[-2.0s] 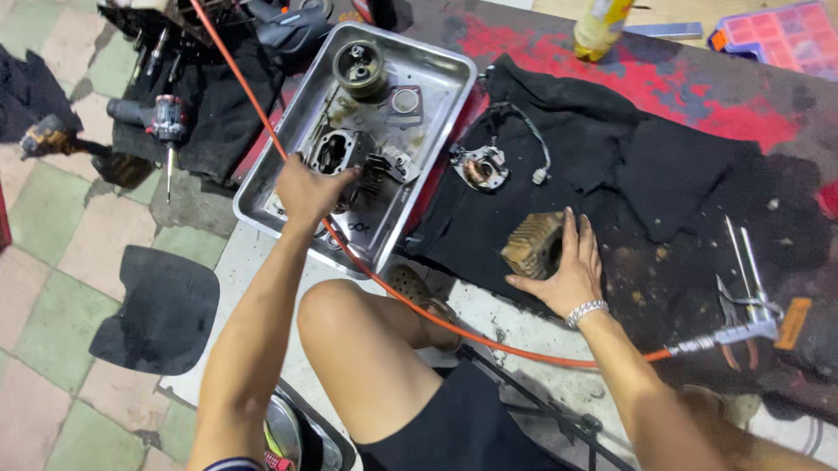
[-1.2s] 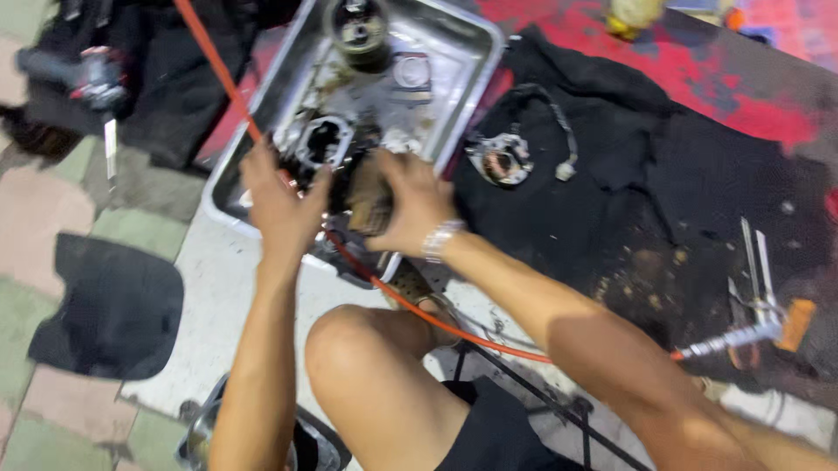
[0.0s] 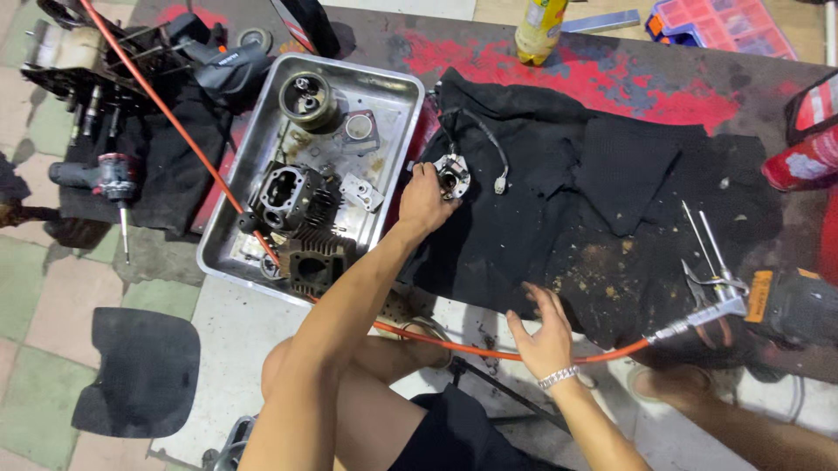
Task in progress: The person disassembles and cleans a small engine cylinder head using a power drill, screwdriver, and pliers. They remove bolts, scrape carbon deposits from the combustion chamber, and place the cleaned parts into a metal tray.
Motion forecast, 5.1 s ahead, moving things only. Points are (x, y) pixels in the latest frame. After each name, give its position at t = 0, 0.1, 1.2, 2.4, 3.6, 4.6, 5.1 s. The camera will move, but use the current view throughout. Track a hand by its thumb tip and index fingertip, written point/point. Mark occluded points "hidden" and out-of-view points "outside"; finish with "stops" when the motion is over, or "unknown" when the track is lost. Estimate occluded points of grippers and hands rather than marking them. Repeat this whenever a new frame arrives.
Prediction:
stator coil plate with wire: (449, 177) (451, 152) (372, 132) stops
air blow gun with orange hose: (717, 310) (717, 310) (725, 306) (526, 328) (344, 318) hidden hidden
needle-nose pliers: (699, 296) (699, 296) (699, 296) (708, 298) (732, 289) (785, 239) (765, 322)
yellow-handled screwdriver: (719, 256) (719, 256) (719, 256) (719, 256) (712, 250) (728, 220) (716, 300)
small black rag: (635, 167) (635, 167) (635, 167) (635, 167) (635, 167) (681, 163) (699, 303)
left hand: (458, 200)/(432, 170) (458, 182)/(427, 153) (639, 337)/(635, 295) (530, 355)/(524, 348) (328, 332)/(331, 319) (654, 175)/(664, 158) (576, 208)/(566, 202)
right hand: (510, 312)/(526, 283) (507, 312)/(522, 283) (686, 308)/(719, 317) (688, 315)/(703, 317) (721, 304)/(755, 298) (731, 255)/(727, 261) (709, 330)/(696, 333)

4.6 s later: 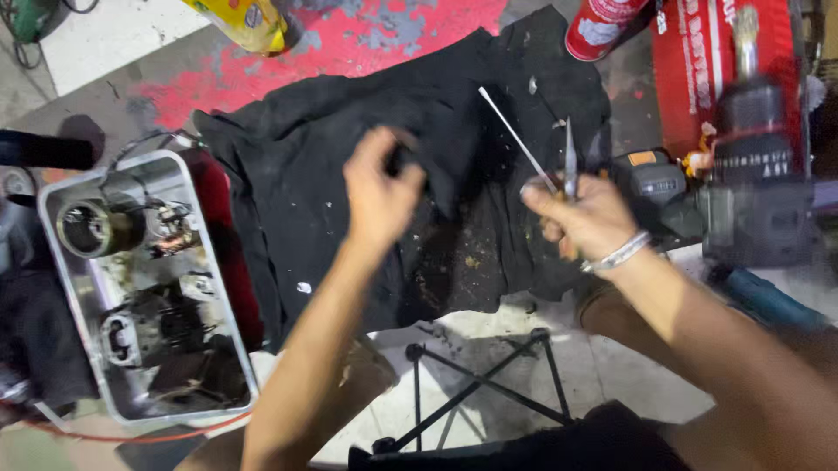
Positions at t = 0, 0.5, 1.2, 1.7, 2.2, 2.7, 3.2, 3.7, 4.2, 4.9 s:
needle-nose pliers: (571, 170) (588, 268) (574, 250) (564, 262) (541, 263) (533, 268) (513, 274) (450, 321) outside hidden
yellow-handled screwdriver: (528, 154) (554, 246) (553, 249) (540, 253) (518, 254) (511, 256) (489, 262) (423, 300) outside hidden
small black rag: (429, 141) (537, 259) (563, 269) (525, 289) (504, 294) (497, 294) (476, 301) (431, 415) outside hidden
large black cloth: (412, 222) (412, 222) (410, 198) (398, 184) (397, 173) (385, 169) (395, 154) (400, 175) (772, 332) hidden
left hand: (409, 170)/(406, 148) (378, 222)/(370, 215) (308, 319)/(264, 321) (292, 299)/(268, 296) (307, 269)/(314, 267) (275, 298)/(290, 276) (353, 247)/(354, 252) (359, 314)/(356, 271) unknown
right hand: (538, 202)/(542, 204) (547, 290)/(548, 286) (557, 285)/(613, 236) (539, 296)/(557, 281) (511, 300)/(527, 287) (504, 303)/(518, 287) (480, 315)/(490, 291) (419, 421)/(407, 361) unknown

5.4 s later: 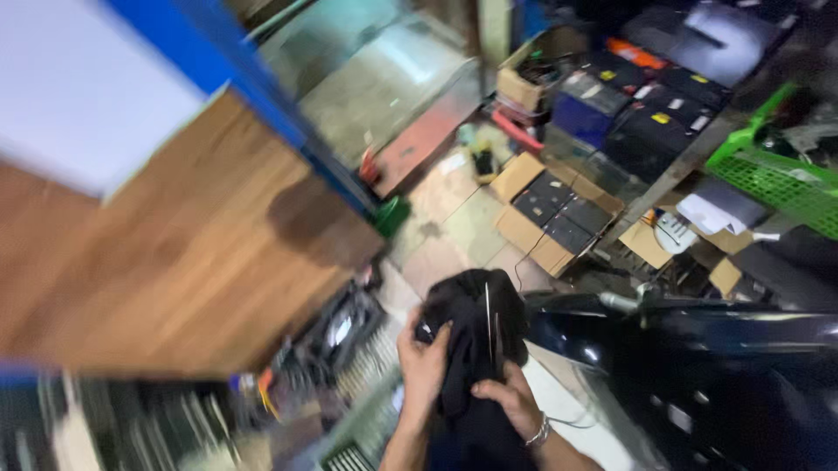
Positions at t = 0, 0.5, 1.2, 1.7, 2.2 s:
needle-nose pliers: (499, 351) (419, 79) outside (463, 57) (468, 75)
yellow-handled screwdriver: (490, 327) (406, 67) outside (460, 48) (468, 65)
small black rag: (475, 399) (402, 118) outside (443, 53) (446, 69)
large black cloth: (469, 321) (429, 87) outside outside outside
left hand: (450, 329)/(433, 303) (398, 69)/(405, 76) outside outside outside
right hand: (483, 391)/(470, 367) (396, 100)/(396, 89) outside (442, 58)/(452, 61) (449, 75)/(458, 82)

